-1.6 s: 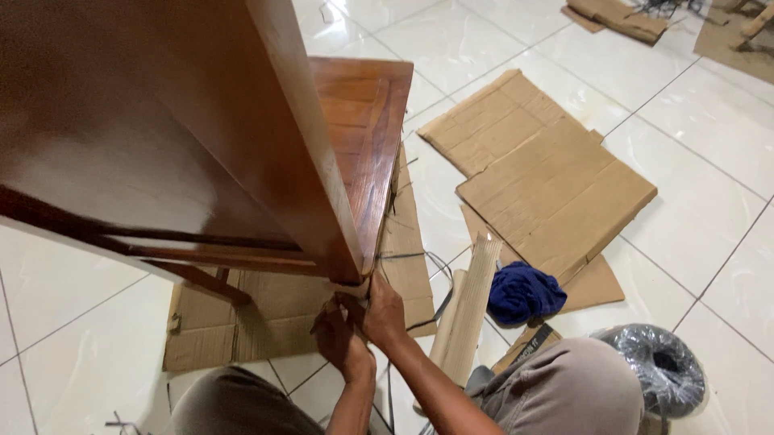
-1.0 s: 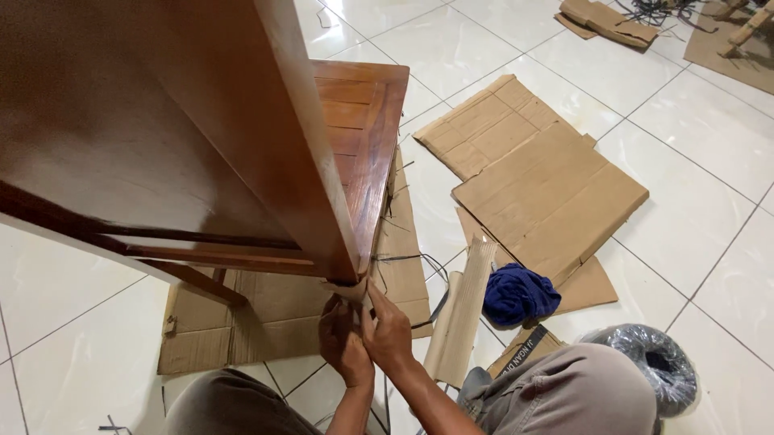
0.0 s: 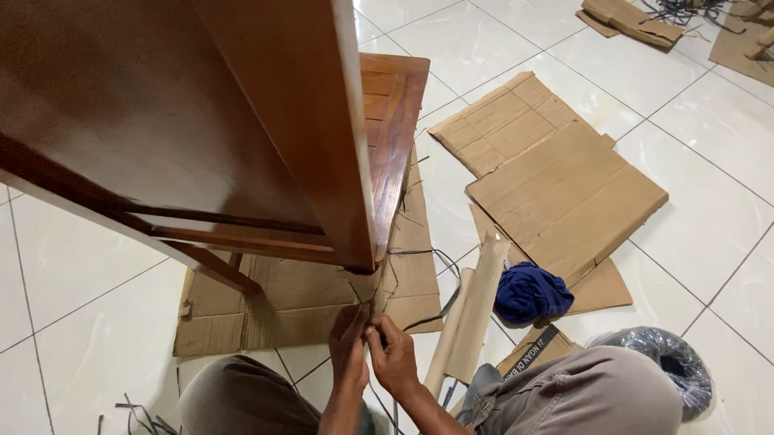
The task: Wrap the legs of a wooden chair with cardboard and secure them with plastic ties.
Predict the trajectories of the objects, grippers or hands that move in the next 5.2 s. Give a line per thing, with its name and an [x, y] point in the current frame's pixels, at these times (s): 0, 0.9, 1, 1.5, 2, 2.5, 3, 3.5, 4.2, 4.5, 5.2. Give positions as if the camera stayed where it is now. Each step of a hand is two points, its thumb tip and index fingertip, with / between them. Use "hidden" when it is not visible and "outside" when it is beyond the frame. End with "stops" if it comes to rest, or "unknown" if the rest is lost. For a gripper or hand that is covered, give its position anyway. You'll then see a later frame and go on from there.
short black plastic tie: [365, 314] [358, 303] [360, 301] [363, 306] [373, 305] [371, 312] [371, 303] [366, 299] [371, 307] [374, 310] [369, 296]
left hand: [362, 311]/[367, 311] [356, 322]/[363, 317] [357, 322]/[362, 317] [356, 314]/[365, 309] [362, 306]/[367, 300] [362, 312]/[366, 300] [359, 303]/[356, 298] [356, 303]/[365, 302] [361, 303]/[369, 306] [366, 304]/[374, 307] [363, 309]/[370, 301]
right hand: [369, 330]/[367, 332] [358, 297]/[368, 300] [361, 299]/[365, 296] [366, 306]/[364, 309] [378, 319]/[378, 320] [381, 325]/[390, 330] [387, 318]/[381, 304] [391, 318]/[377, 305] [394, 324]/[381, 316] [399, 324]/[388, 318] [376, 305]/[377, 302]

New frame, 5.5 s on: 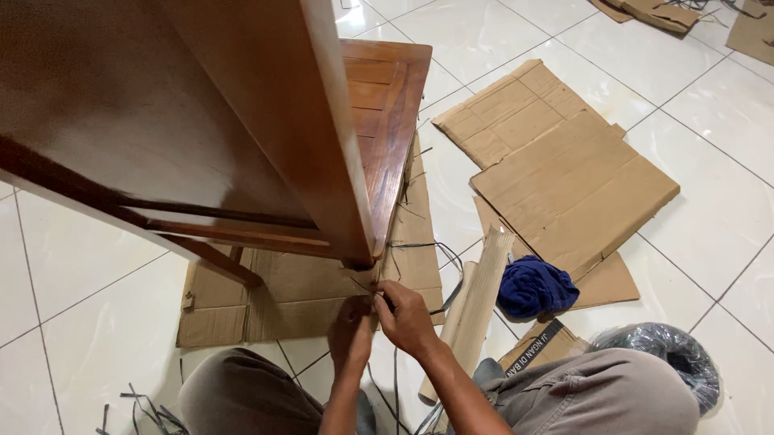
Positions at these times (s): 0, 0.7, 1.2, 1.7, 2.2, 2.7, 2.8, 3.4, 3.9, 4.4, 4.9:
left hand: [369, 309]/[370, 303] [348, 295]/[367, 297] [353, 291]/[365, 286] [352, 293]/[362, 285] [355, 294]/[364, 294] [359, 300]/[361, 294] [360, 299]/[360, 293] [354, 297]/[366, 293] [358, 295]/[370, 287] [377, 302]/[375, 294] [357, 305]/[354, 301]
right hand: [378, 300]/[373, 293] [374, 302]/[373, 300] [375, 295]/[376, 300] [375, 298]/[378, 303] [375, 304]/[376, 303] [377, 308]/[374, 301] [375, 308]/[373, 301] [375, 302]/[373, 304] [378, 293]/[382, 301] [383, 293]/[385, 300] [385, 276]/[388, 280]

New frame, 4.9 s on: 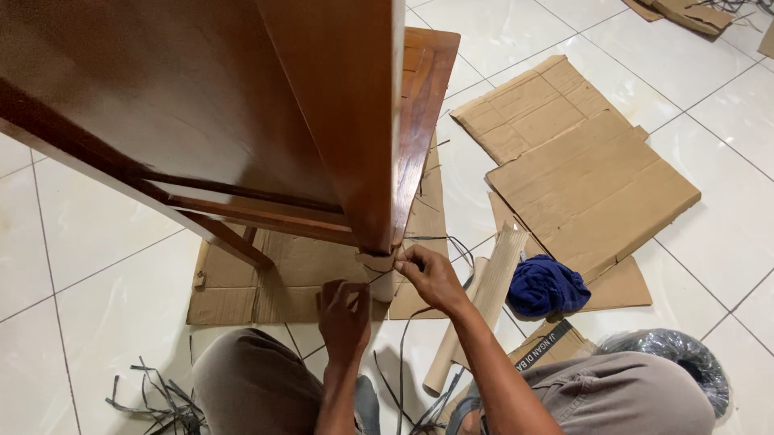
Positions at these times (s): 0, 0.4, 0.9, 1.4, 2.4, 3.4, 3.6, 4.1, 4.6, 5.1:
short black plastic tie: [382, 272] [388, 274] [384, 278] [381, 277] [382, 277] [399, 280] [402, 278] [397, 276] [390, 274] [391, 272]
left hand: [367, 293]/[364, 289] [364, 295]/[367, 286] [359, 288]/[365, 292] [356, 291]/[366, 293] [383, 305]/[393, 302] [378, 294]/[387, 272] [382, 287]/[387, 272] [386, 286]/[387, 272] [386, 281]/[388, 278] [388, 290]/[389, 273]
right hand: [398, 266]/[400, 270] [400, 251]/[397, 250] [404, 241]/[404, 238] [404, 245]/[404, 236] [394, 288]/[387, 284] [397, 285]/[394, 281] [394, 283]/[393, 279] [398, 283]/[404, 285] [396, 282]/[396, 278] [394, 287]/[395, 276]

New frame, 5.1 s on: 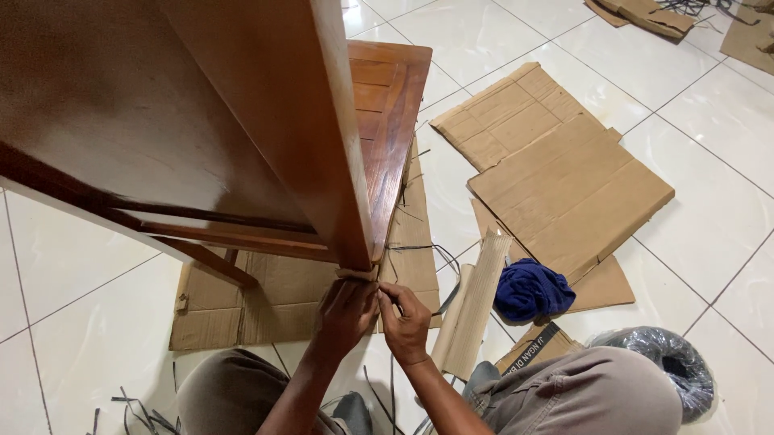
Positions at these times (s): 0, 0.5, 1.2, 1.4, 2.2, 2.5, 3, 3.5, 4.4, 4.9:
left hand: [374, 300]/[374, 282] [371, 302]/[374, 284] [368, 301]/[368, 294] [369, 299]/[370, 291] [352, 281]/[351, 284] [350, 285]/[349, 284] [350, 286]/[350, 284] [384, 307]/[384, 310] [425, 349]/[414, 341] [431, 355]/[421, 346]
right hand: [380, 296]/[380, 286] [377, 297]/[377, 288] [376, 301]/[373, 299] [376, 299]/[373, 299] [382, 291]/[381, 293] [380, 302]/[379, 303] [381, 315]/[380, 317] [391, 330]/[392, 331] [417, 365]/[424, 356] [426, 366]/[430, 358]

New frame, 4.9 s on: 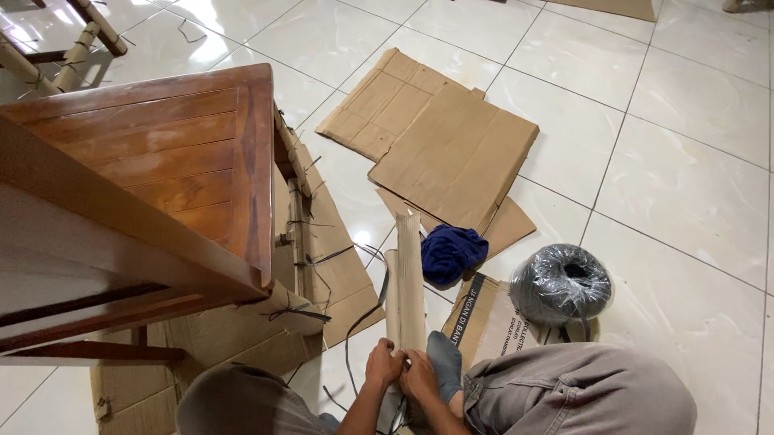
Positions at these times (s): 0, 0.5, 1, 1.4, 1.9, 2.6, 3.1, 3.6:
long black plastic tie: [383, 291] [383, 291] [383, 291] [394, 296] [417, 338] [390, 304] [327, 365] outside
left hand: [401, 351]/[390, 346] [402, 334]/[396, 330] [374, 358]/[362, 347] [384, 347]/[383, 342] [402, 383]/[402, 386] [370, 358]/[370, 355] [328, 380]/[330, 377] outside
right hand: [401, 363]/[402, 354] [404, 352]/[411, 330] [387, 357]/[393, 337] [391, 342]/[391, 339] [427, 293]/[418, 287] [398, 310]/[398, 296] [343, 356]/[336, 354] outside

